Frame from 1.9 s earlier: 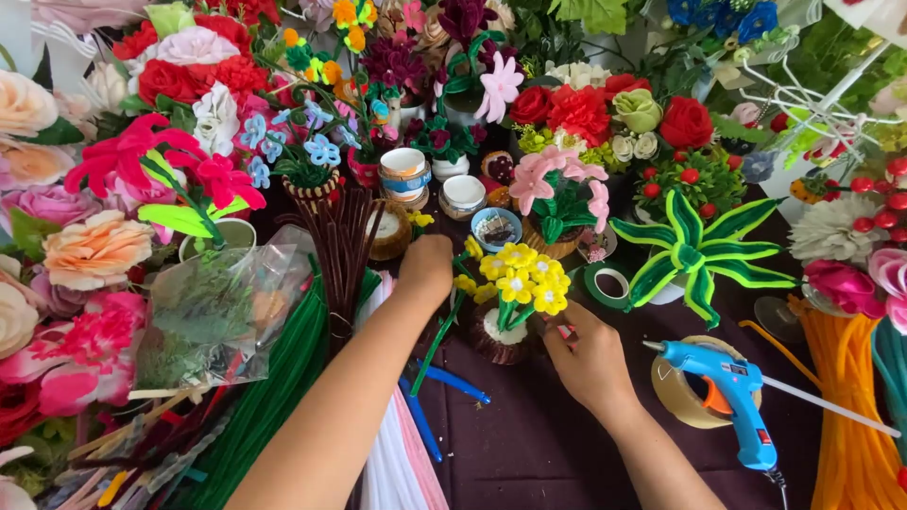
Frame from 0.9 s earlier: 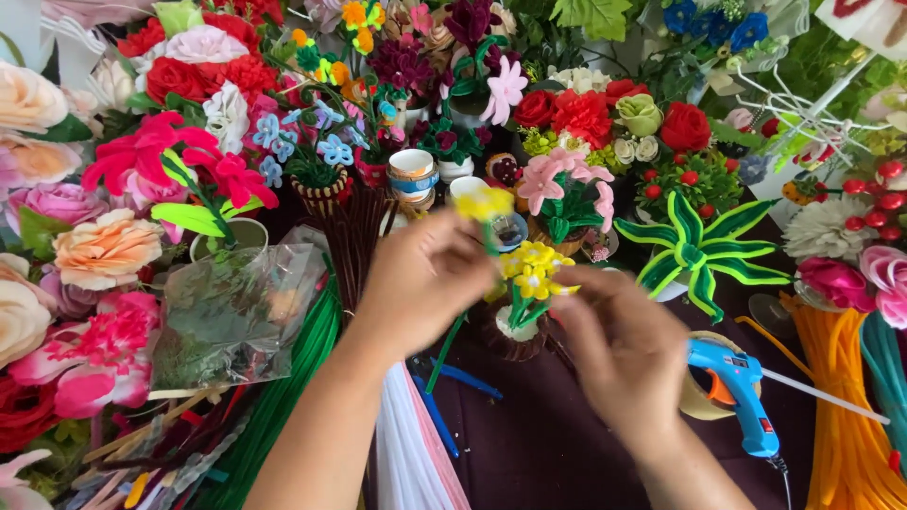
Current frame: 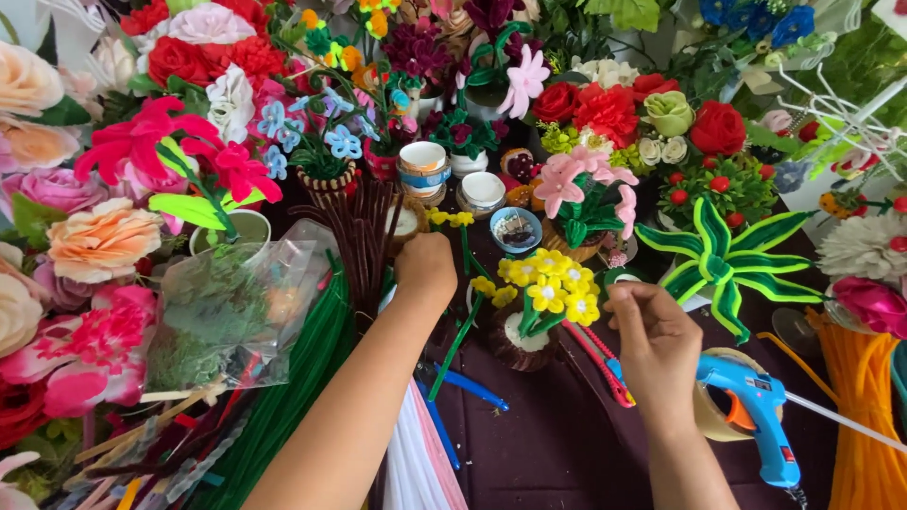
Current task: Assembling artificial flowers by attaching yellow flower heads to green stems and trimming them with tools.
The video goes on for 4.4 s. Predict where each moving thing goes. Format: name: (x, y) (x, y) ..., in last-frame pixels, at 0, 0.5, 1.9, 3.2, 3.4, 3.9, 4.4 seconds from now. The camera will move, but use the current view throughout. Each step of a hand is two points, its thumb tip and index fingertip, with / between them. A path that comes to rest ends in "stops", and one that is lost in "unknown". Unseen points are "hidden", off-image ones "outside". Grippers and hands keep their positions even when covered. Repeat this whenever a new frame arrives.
yellow flower on green stem: (438, 220) (482, 240) (665, 351) (598, 340) (598, 339) (589, 341) (592, 344)
left hand: (433, 263)/(437, 268) (467, 266)/(463, 261) (519, 348)/(522, 285) (542, 326)/(539, 326) (544, 328)/(539, 325) (543, 326)/(543, 319) (552, 333)/(531, 331)
right hand: (616, 290)/(608, 290) (610, 293)/(605, 292) (612, 356)/(603, 357) (555, 342)/(554, 332) (554, 339)/(552, 328) (551, 339)/(550, 329) (545, 339)/(553, 336)

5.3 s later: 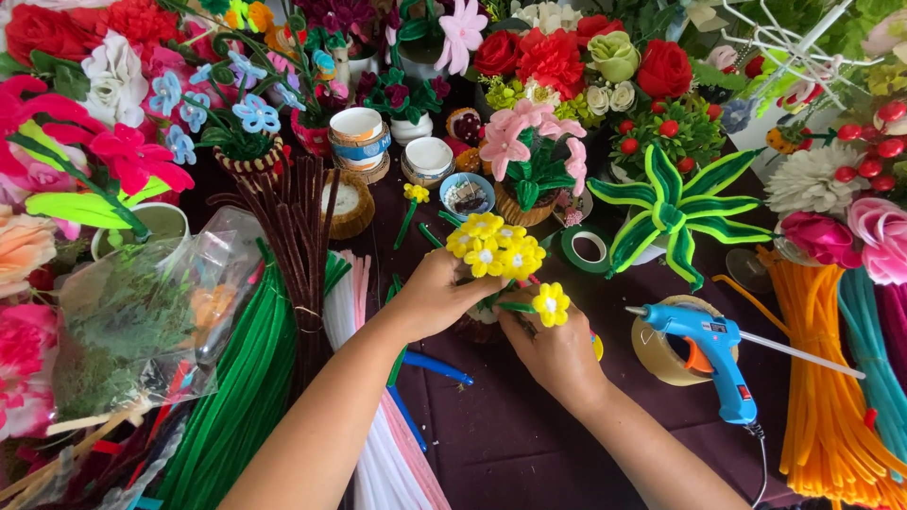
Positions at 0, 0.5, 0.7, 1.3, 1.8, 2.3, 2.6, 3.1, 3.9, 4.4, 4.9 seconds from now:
yellow flower on green stem: (539, 306) (531, 306) (527, 305) (538, 302) (533, 311) (519, 299) (531, 305) (522, 299) (523, 294) (517, 294) (530, 306)
right hand: (502, 307)/(507, 298) (499, 311)/(511, 301) (495, 311)/(518, 301) (495, 310)/(507, 303) (504, 306)/(506, 297) (498, 303)/(514, 298) (495, 307)/(515, 300) (492, 299)/(513, 296) (501, 304)/(521, 313) (495, 303)/(512, 306) (531, 310)/(531, 292)

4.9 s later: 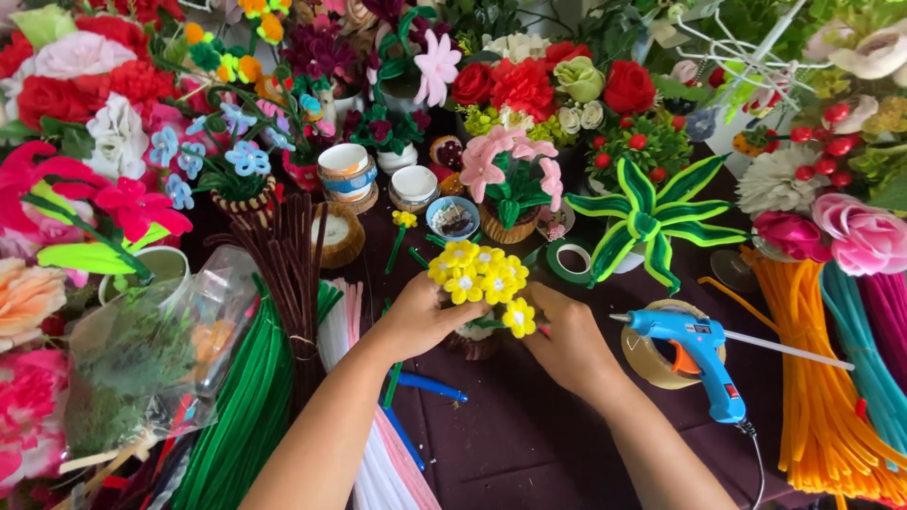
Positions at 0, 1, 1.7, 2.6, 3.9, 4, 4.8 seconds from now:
yellow flower on green stem: hidden hidden hidden hidden (423, 232) (480, 259) (611, 245)
yellow flower on long green stem: (393, 382) (393, 382) (393, 382) (393, 382) (393, 382) (393, 382) (407, 335)
left hand: (483, 302)/(491, 285) (482, 326)/(471, 294) (477, 325)/(469, 301) (405, 269)/(408, 261) (412, 283)/(420, 276) (446, 311)/(456, 304) (441, 297)/(424, 302)
right hand: (517, 323)/(516, 306) (490, 309)/(503, 317) (497, 312)/(506, 317) (526, 298)/(519, 279) (563, 285)/(555, 273) (511, 312)/(499, 284) (595, 258)/(596, 272)

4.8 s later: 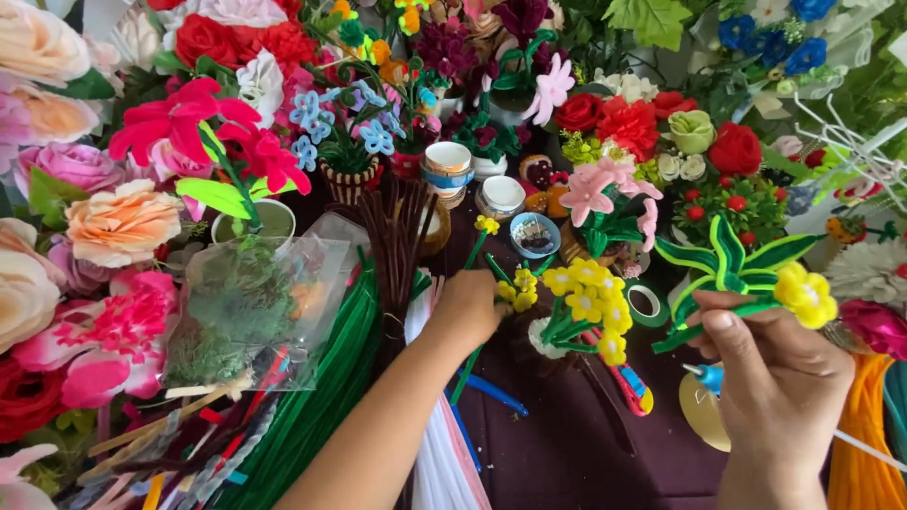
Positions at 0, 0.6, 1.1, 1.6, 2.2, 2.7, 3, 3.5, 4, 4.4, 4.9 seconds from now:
yellow flower on green stem: (765, 305) (509, 369) (511, 334) (513, 289) stops
yellow flower on long green stem: (482, 340) (485, 223) (533, 271) (525, 258) (548, 253) (503, 208) (497, 205) (444, 186) (441, 187) (436, 185) (444, 187)
blue-handled cutting pliers: (469, 401) (469, 401) (469, 401) (469, 401) (469, 401) (469, 401) (455, 405) (481, 383) (491, 265) (496, 261) (498, 255)
left hand: (511, 310)/(492, 311) (491, 225)/(485, 219) (540, 258)/(524, 257) (529, 226)/(512, 237) (559, 317)/(552, 314) (521, 269)/(522, 261) (524, 254)/(521, 249) (487, 211)/(483, 200) (489, 204)/(484, 192) (492, 204)/(479, 186) (500, 209)/(487, 191)
right hand: (715, 311)/(712, 325) (502, 389)/(521, 398) (526, 312)/(512, 312) (525, 321)/(500, 335) (543, 317)/(517, 331) (473, 407)/(478, 377) (459, 441)/(478, 371) (490, 394)/(477, 396) (483, 281)/(470, 271) (491, 277)/(476, 254) (492, 268)/(473, 265)

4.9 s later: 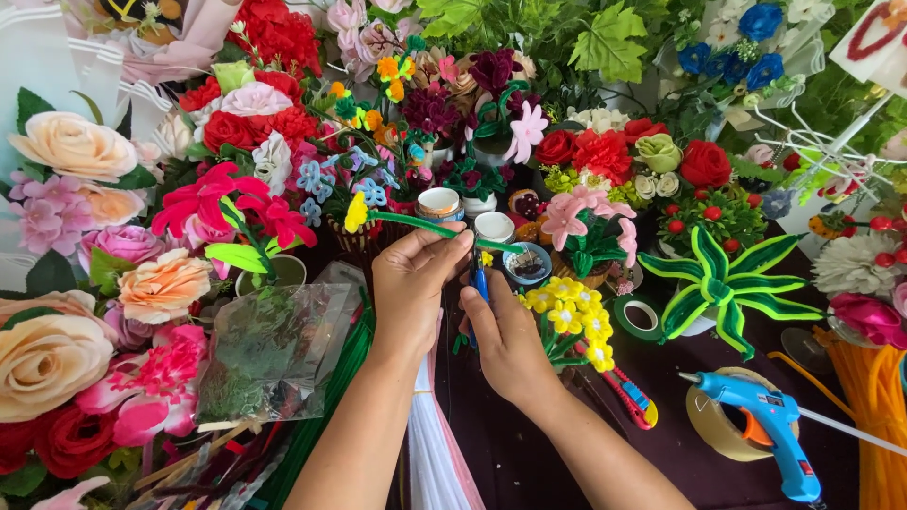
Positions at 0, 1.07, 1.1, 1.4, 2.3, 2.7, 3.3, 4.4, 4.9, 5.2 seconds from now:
yellow flower on long green stem: (422, 224) (394, 196) (399, 195) (498, 255) (561, 443) (544, 453) (544, 453) (542, 459) (614, 422) (580, 444)
blue-handled cutting pliers: (478, 278) (447, 392) (445, 392) (478, 417) stops
left hand: (473, 238)/(463, 223) (463, 246)/(458, 216) (466, 248)/(461, 213) (540, 333)/(509, 290) (542, 397)/(544, 336) (542, 388)/(545, 326) (544, 388)/(546, 329) (546, 391)/(539, 339) (565, 373)/(559, 321) (553, 364)/(544, 327)
right hand: (471, 289)/(459, 290) (437, 410)/(458, 367) (437, 413)/(458, 365) (560, 360)/(564, 331) (565, 474)/(566, 457) (587, 380)/(586, 355) (580, 361)/(575, 357) (566, 491)/(567, 468) (600, 452)/(591, 439) (587, 385)/(582, 365)

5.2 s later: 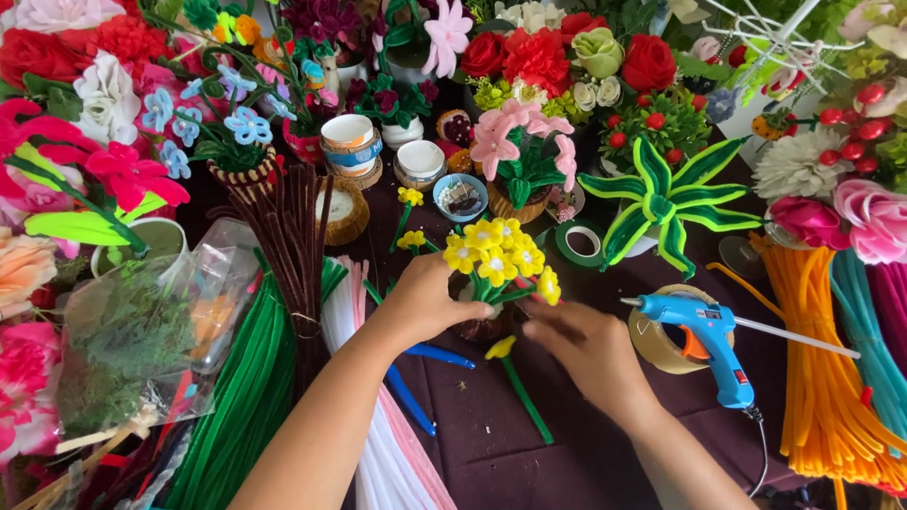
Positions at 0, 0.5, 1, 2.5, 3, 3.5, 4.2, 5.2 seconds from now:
yellow flower on green stem: (539, 289) (523, 291) (532, 284) (527, 296) (524, 307) (528, 306) (528, 298) (522, 266)
yellow flower on long green stem: (519, 385) (519, 385) (519, 385) (519, 385) (519, 385) (519, 385) (523, 371) (556, 292)
left hand: (492, 311)/(482, 271) (494, 311)/(473, 290) (497, 281)/(483, 275) (502, 291)/(490, 245) (504, 302)/(493, 256) (494, 304)/(490, 267) (493, 300)/(492, 257) (500, 288)/(490, 268)
right hand: (529, 330)/(524, 308) (514, 290)/(520, 309) (510, 289)/(514, 288) (503, 302)/(506, 296) (504, 315)/(504, 292) (513, 304)/(504, 283) (530, 398)/(542, 407) (526, 294)/(516, 284)

